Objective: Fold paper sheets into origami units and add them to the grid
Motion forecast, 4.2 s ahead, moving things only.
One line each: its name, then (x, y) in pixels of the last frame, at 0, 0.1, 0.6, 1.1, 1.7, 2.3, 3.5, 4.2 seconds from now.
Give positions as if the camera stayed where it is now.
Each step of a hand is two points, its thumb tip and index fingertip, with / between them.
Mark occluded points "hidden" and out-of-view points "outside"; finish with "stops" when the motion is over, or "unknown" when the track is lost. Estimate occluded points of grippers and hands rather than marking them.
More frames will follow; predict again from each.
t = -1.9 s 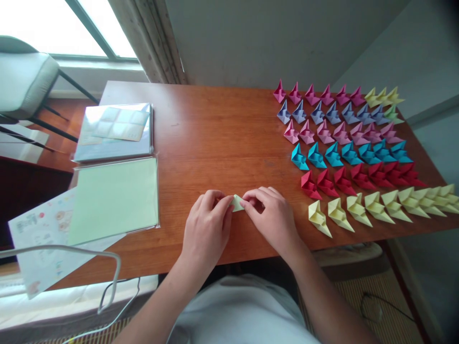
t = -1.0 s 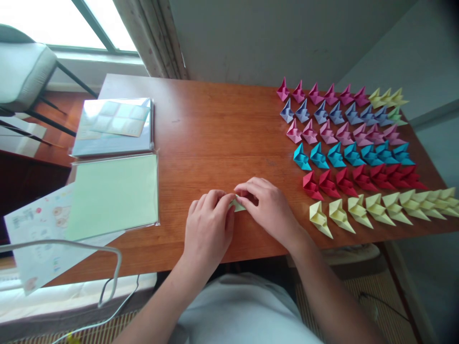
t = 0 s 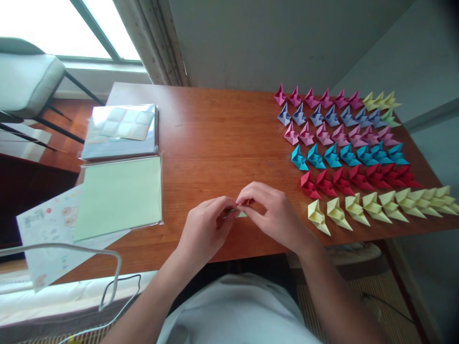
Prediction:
small light green folded paper: (240, 212) (242, 211) (242, 212) (245, 199) (239, 196) (240, 199) (246, 205) (247, 207)
left hand: (235, 211)/(238, 212) (238, 210)/(238, 212) (242, 209)/(241, 214) (246, 203)/(239, 205) (242, 199)/(241, 209) (240, 200)/(241, 209) (243, 207)/(244, 217) (245, 209)/(245, 220)
right hand: (241, 204)/(240, 209) (241, 203)/(240, 205) (241, 202)/(243, 208) (247, 198)/(244, 201) (243, 205)/(242, 204) (251, 201)/(243, 203) (245, 193)/(241, 196) (246, 192)/(244, 197)

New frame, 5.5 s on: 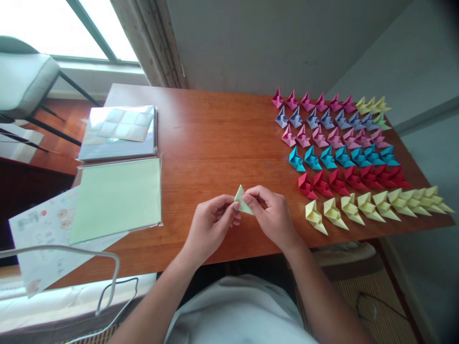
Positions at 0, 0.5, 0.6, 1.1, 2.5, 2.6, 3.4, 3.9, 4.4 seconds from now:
small light green folded paper: (242, 201) (239, 198) (239, 198) (248, 210) (238, 198) (237, 198) (238, 202) (241, 202) (249, 199)
left hand: (243, 204)/(242, 211) (241, 203)/(241, 210) (241, 203)/(241, 210) (245, 212)/(244, 222) (238, 201)/(237, 204) (238, 201)/(237, 203) (236, 200)/(238, 196) (237, 203)/(244, 197) (241, 213)/(248, 195)
right hand: (243, 198)/(244, 203) (244, 203)/(244, 210) (245, 204)/(245, 211) (246, 194)/(246, 202) (239, 209)/(239, 210) (239, 209)/(239, 210) (244, 205)/(236, 203) (245, 206)/(239, 204) (254, 203)/(247, 201)

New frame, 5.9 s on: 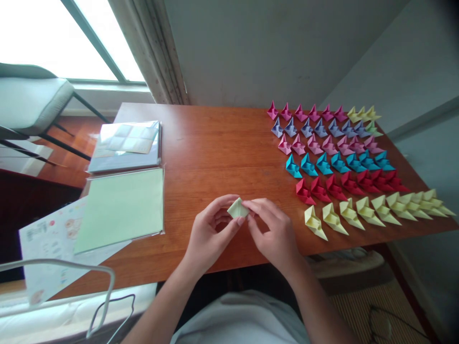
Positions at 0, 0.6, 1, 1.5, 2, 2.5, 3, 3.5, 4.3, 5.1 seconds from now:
small light green folded paper: (238, 208) (242, 207) (245, 209) (241, 210) (243, 211) (242, 214) (241, 212) (244, 218) (239, 211) (242, 217)
left hand: (244, 218)/(239, 200) (244, 217)/(243, 217) (244, 213)/(241, 218) (239, 212)/(234, 214) (241, 215)/(240, 219) (239, 213)/(238, 217) (239, 213)/(239, 214) (245, 221)/(241, 226) (251, 223)/(242, 225) (253, 219)/(248, 229)
right hand: (252, 216)/(240, 205) (246, 210)/(244, 209) (247, 211)/(245, 210) (244, 214)/(241, 213) (243, 214)/(240, 215) (246, 212)/(239, 214) (247, 207)/(240, 211) (240, 207)/(238, 215) (248, 207)/(245, 210) (244, 211)/(244, 217)

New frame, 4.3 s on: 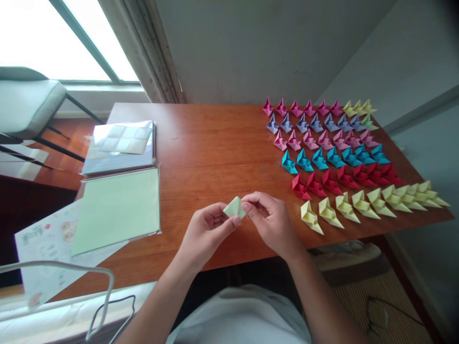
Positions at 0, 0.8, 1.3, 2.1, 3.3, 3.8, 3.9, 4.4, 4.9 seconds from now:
left hand: (246, 220)/(238, 222) (248, 216)/(243, 226) (240, 212)/(241, 219) (234, 213)/(234, 201) (233, 214)/(238, 212) (234, 209)/(240, 200) (234, 207)/(238, 200) (235, 207)/(238, 207) (234, 212)/(239, 212)
right hand: (243, 205)/(240, 208) (239, 208)/(239, 215) (237, 212)/(235, 209) (241, 206)/(239, 205) (242, 212)/(239, 214) (243, 206)/(242, 210) (243, 205)/(243, 209) (243, 205)/(242, 209) (244, 215)/(237, 214)

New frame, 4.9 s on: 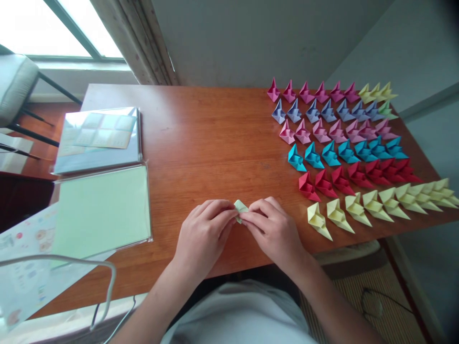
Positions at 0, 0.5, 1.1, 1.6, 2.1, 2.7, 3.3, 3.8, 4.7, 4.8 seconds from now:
small light green folded paper: (240, 210) (240, 210) (239, 211) (240, 211) (240, 211) (239, 214) (243, 216) (249, 224) stops
left hand: (234, 217)/(239, 216) (234, 218)/(238, 218) (235, 213)/(236, 216) (233, 208)/(237, 205) (234, 207)/(236, 204) (233, 211)/(239, 203) (245, 220)/(240, 215) (254, 231)/(248, 233) (250, 225)/(246, 228) (251, 226)/(247, 229)
right hand: (245, 219)/(237, 217) (245, 216)/(242, 218) (244, 212)/(245, 220) (244, 207)/(246, 214) (243, 205)/(247, 213) (243, 212)/(247, 214) (247, 213)/(245, 210) (248, 221)/(248, 223) (253, 213)/(250, 224) (250, 216)/(248, 224)

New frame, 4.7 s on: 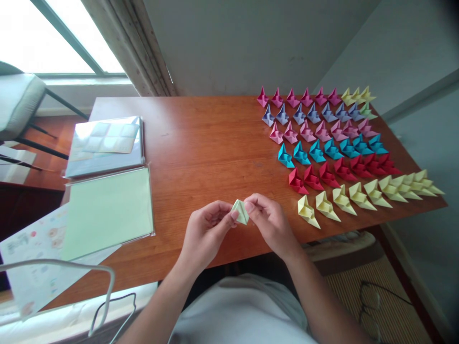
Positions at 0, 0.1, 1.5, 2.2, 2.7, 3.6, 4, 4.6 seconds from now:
left hand: (243, 214)/(239, 218) (244, 215)/(240, 219) (239, 212)/(235, 212) (242, 217)/(239, 217) (243, 220)/(244, 222) (243, 215)/(238, 207) (244, 221)/(241, 220) (247, 217)/(242, 220)
right hand: (245, 204)/(243, 215) (242, 206)/(242, 215) (237, 213)/(245, 223) (241, 210)/(244, 219) (242, 201)/(243, 217) (244, 223)/(240, 198) (245, 225)/(242, 203) (247, 211)/(245, 215)

